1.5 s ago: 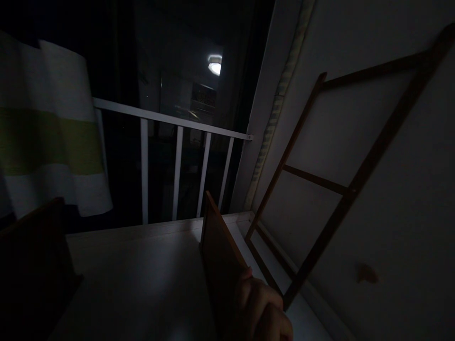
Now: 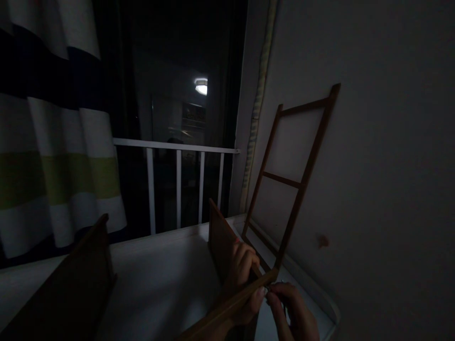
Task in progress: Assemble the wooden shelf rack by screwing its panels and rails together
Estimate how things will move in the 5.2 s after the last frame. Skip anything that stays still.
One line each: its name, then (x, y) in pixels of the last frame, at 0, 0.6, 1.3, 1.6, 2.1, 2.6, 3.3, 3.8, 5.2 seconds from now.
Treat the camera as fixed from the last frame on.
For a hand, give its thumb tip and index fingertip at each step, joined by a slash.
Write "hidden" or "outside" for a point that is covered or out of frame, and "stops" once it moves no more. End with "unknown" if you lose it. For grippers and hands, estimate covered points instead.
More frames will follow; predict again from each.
small metal hex key: hidden (271, 289) (281, 304) (274, 296) (273, 295) (273, 295) (276, 297) hidden (278, 291)
left hand: (264, 285)/(259, 276) (264, 287)/(259, 276) (264, 287)/(259, 277) (264, 287)/(259, 277) (264, 287)/(258, 277) (264, 288)/(258, 278) (264, 289)/(258, 277) (264, 300)/(258, 281) (264, 291)/(259, 277)
right hand: (271, 296)/(269, 293) (283, 312)/(279, 294) (292, 328)/(279, 303) (288, 322)/(275, 300) (285, 321)/(272, 301) (279, 321)/(268, 297) (274, 320)/(270, 311) unknown

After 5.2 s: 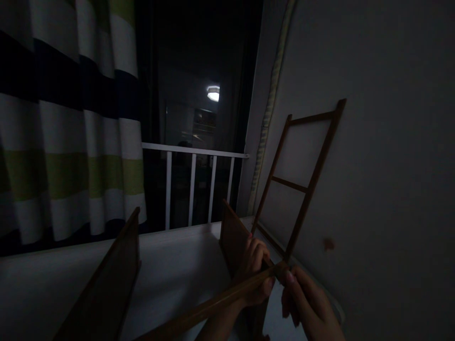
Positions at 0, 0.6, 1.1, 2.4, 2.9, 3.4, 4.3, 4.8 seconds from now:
small metal hex key: (287, 275) (286, 278) (290, 270) hidden (279, 290) (281, 288) (285, 284) (280, 293)
left hand: (274, 275)/(269, 266) (274, 277)/(270, 267) (270, 284)/(269, 269) (274, 281)/(270, 269) (274, 281)/(270, 269) (277, 280)/(270, 269) (275, 282)/(272, 269) (275, 283)/(271, 270)
right hand: (287, 276)/(286, 300) (288, 277)/(283, 284) (290, 273)/(294, 257) unknown

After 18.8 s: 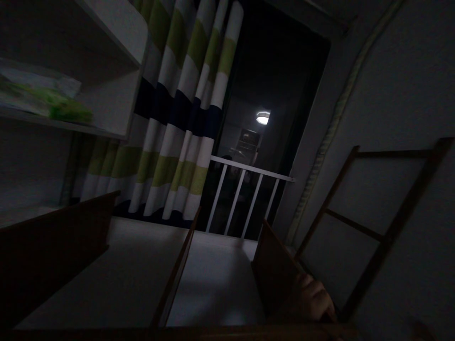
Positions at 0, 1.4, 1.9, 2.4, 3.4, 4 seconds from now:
left hand: (344, 327)/(342, 309) (346, 327)/(344, 309) outside/(332, 321) outside/(335, 322) outside/(337, 323) outside/(339, 324)
right hand: (295, 273)/(294, 286) (283, 279)/(277, 277) unknown

